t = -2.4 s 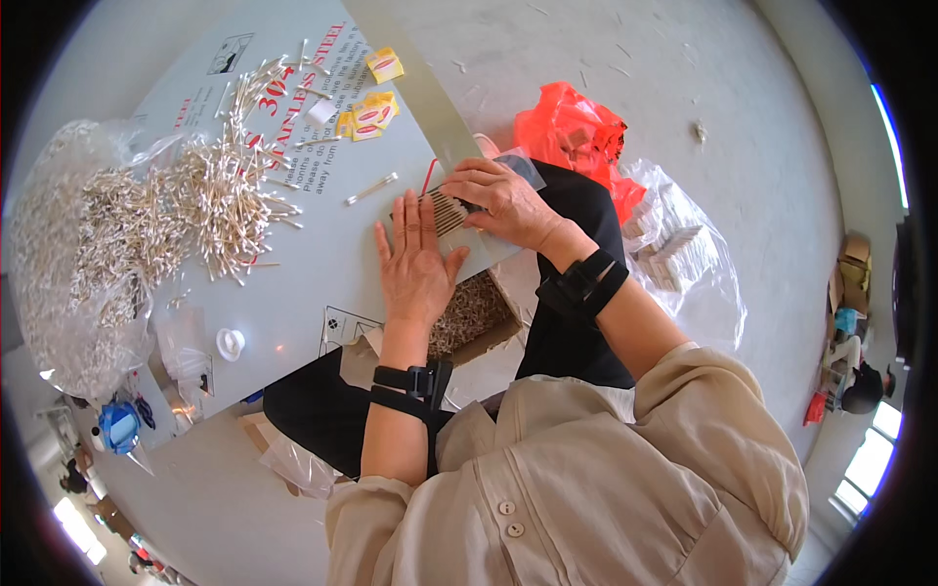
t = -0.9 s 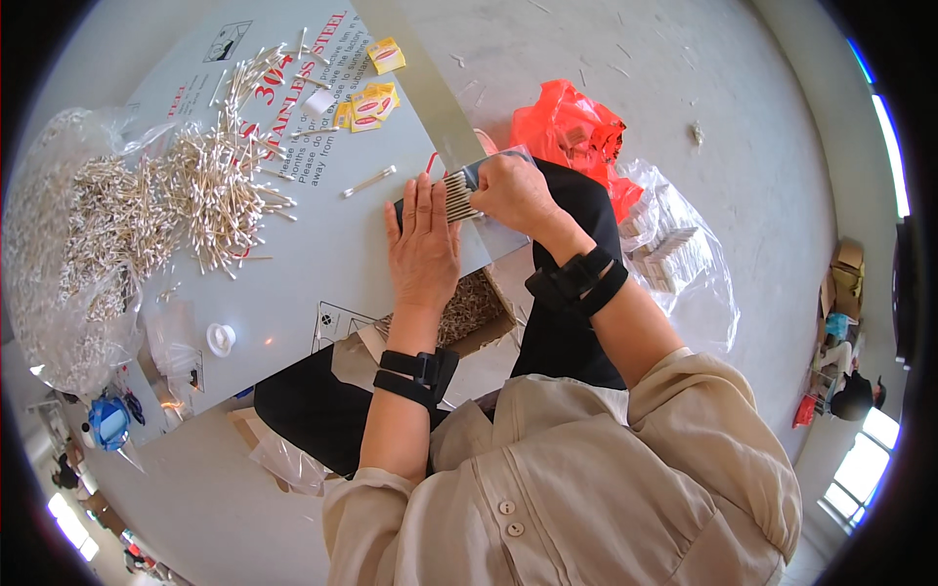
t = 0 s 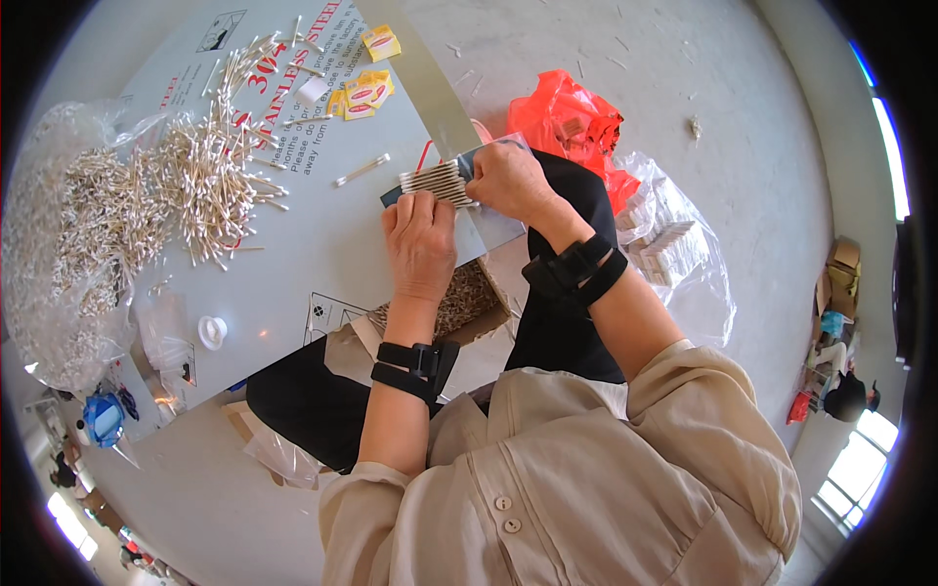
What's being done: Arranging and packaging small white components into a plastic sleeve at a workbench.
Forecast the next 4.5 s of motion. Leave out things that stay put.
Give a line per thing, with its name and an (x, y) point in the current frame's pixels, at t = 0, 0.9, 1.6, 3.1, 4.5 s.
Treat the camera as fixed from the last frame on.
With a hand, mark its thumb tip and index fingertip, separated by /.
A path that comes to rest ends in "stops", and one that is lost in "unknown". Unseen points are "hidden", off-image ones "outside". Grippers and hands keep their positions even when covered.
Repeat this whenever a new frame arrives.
left hand: (451, 216)/(448, 210) (470, 212)/(442, 162) (492, 206)/(446, 159) (448, 204)/(453, 192) (460, 204)/(435, 156)
right hand: (471, 191)/(484, 186) (476, 185)/(481, 179) (474, 182)/(486, 179) (467, 180)/(481, 172) (505, 175)/(509, 155)

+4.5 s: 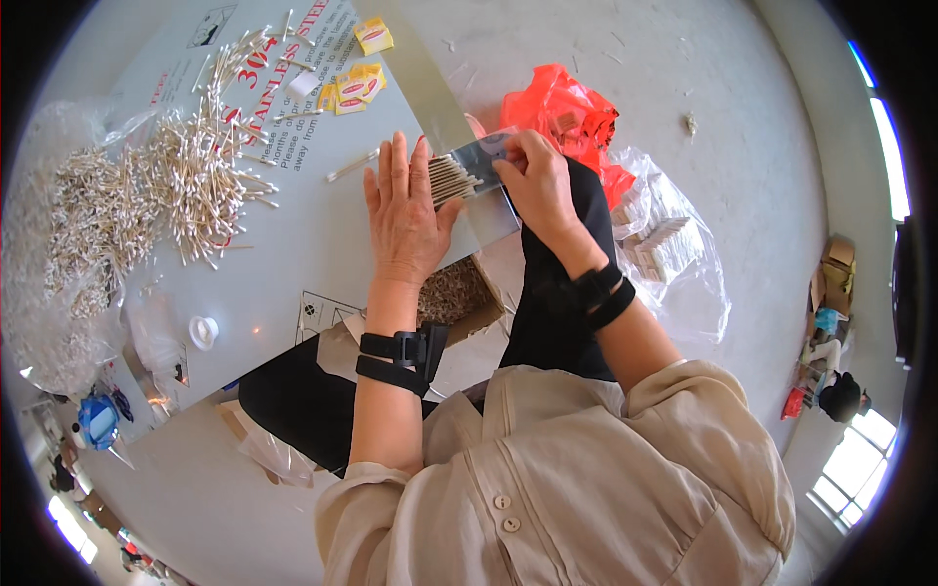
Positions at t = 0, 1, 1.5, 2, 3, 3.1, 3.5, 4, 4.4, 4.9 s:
row of cotton swabs: (446, 179) (435, 183) (445, 180) (444, 183) (440, 181) (444, 179) (444, 172) (442, 180) (444, 179) (472, 172)
left hand: (455, 199)/(430, 150) (402, 176)/(372, 147) (406, 173)/(381, 148) (408, 173)/(385, 148) (485, 208)/(435, 154) (490, 207)/(439, 152) (499, 201)/(448, 148) (460, 201)/(396, 155) (480, 202)/(416, 158) (476, 214)/(410, 168)
right hand: (501, 170)/(506, 150) (494, 150)/(495, 149) (498, 166)/(510, 129) (477, 204)/(449, 158) (456, 181)/(463, 183) (453, 170)/(461, 171) (462, 161)/(471, 156) (466, 166)/(471, 148) (464, 168)/(464, 164) (517, 120)/(520, 124)

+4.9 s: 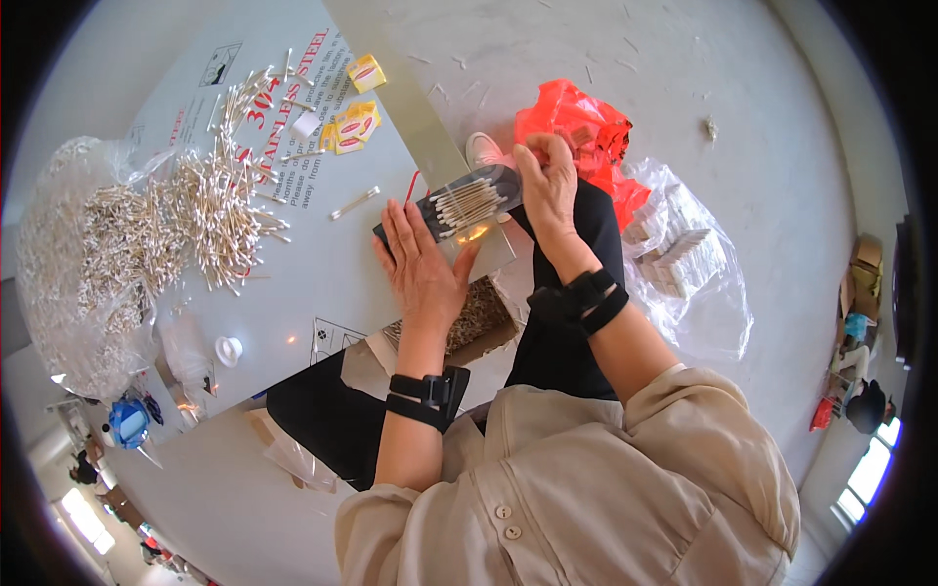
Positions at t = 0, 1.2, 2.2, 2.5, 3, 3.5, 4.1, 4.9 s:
row of cotton swabs: (466, 204) (457, 205) (450, 206) (456, 207) (456, 200) (448, 205) stops
left hand: (473, 244)/(406, 205) (495, 251)/(440, 200) (461, 245)/(453, 219) (494, 246)/(458, 197) (497, 230)/(451, 180) (436, 249)/(431, 228) (431, 235)/(430, 237) (428, 242)/(432, 229)
right hand: (507, 149)/(512, 151) (478, 194)/(482, 203) (481, 198)/(496, 208) (480, 198)/(493, 208) (477, 206)/(488, 212) stops

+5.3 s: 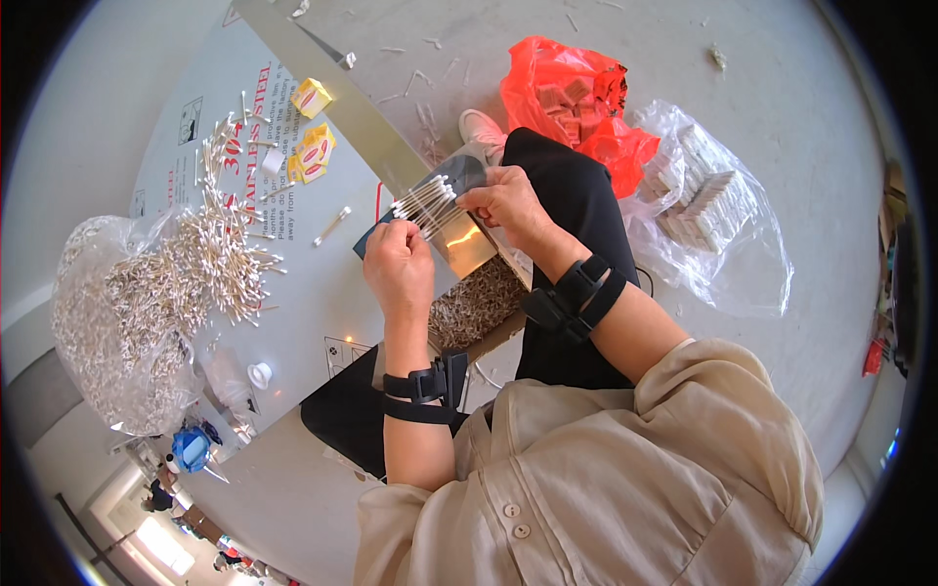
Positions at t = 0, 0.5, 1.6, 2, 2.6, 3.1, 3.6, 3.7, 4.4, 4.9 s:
row of cotton swabs: (425, 205) (432, 205) (437, 204) (432, 208) (435, 204) (433, 204) (442, 195) (442, 194) (439, 205) (437, 207)
left hand: (415, 238)/(415, 236) (465, 231)/(401, 195) (474, 230)/(404, 199) (453, 230)/(379, 213) (457, 229)/(386, 207) (479, 257)/(408, 229) (494, 235)/(435, 187) (494, 234)/(437, 187) (316, 230)/(305, 223) (315, 161)/(297, 151)
right hand: (457, 199)/(467, 199) (452, 173)/(456, 183) (450, 163)/(450, 174) (444, 165)/(443, 174) (448, 168)/(446, 179) (461, 180)/(476, 200) (466, 182)/(479, 201) (468, 178)/(481, 198) stops

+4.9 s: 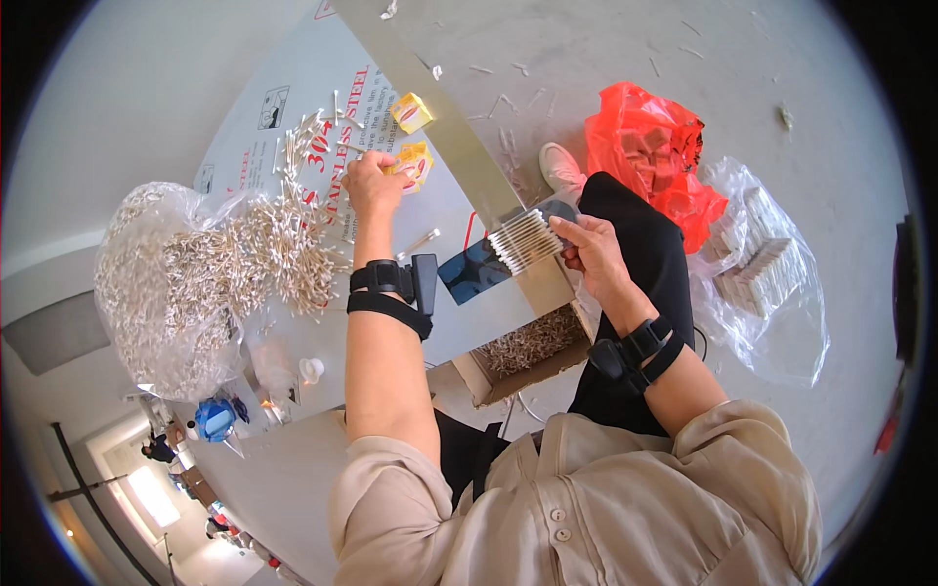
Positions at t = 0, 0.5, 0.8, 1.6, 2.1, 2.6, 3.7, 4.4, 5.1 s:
yellow paper label: (406, 167) (411, 185) (396, 208) (509, 256) (494, 252) (500, 250) (517, 244) stops
left hand: (407, 172)/(389, 158) (409, 194)/(396, 178) (405, 202)/(400, 188) (500, 244)/(479, 223) (481, 242)/(460, 225) (490, 240)/(467, 222) (494, 240)/(476, 220) (531, 266)/(470, 231) (544, 265)/(491, 222)
right hand: (554, 216)/(563, 234) (552, 219)/(561, 238) (547, 220)/(555, 234) (535, 221)/(539, 225) (533, 220)/(535, 223) (534, 221)/(536, 226) (538, 206)/(537, 215) (539, 196)/(536, 212) (542, 196)/(537, 213)

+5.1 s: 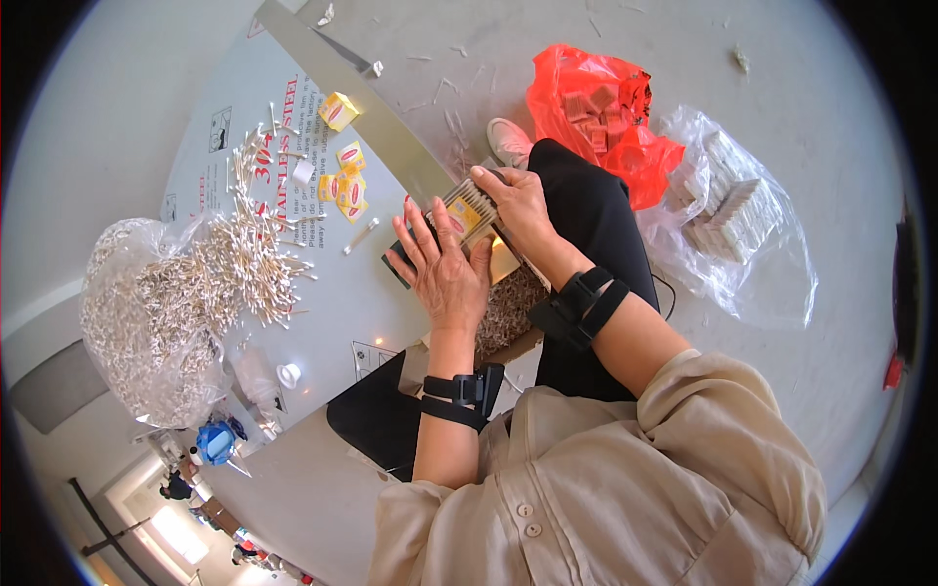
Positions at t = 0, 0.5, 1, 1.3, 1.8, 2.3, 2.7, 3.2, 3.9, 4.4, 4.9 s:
small bunch of cotton swabs: (361, 236) (361, 236) (361, 236) (361, 236) (361, 236) (347, 252) (369, 275) (383, 283) stops
handful of loose cotton swabs: hidden hidden hidden hidden hidden hidden (299, 275) (332, 276) (340, 276) (338, 279) (328, 279)
right hand: (473, 170)/(473, 188) (478, 178)/(476, 190) (477, 197)/(479, 198) (506, 167)/(516, 159) (388, 230)/(380, 225) (405, 285)/(400, 284) (413, 289)/(395, 275) (413, 291)/(391, 268) (411, 289)/(400, 276) stops

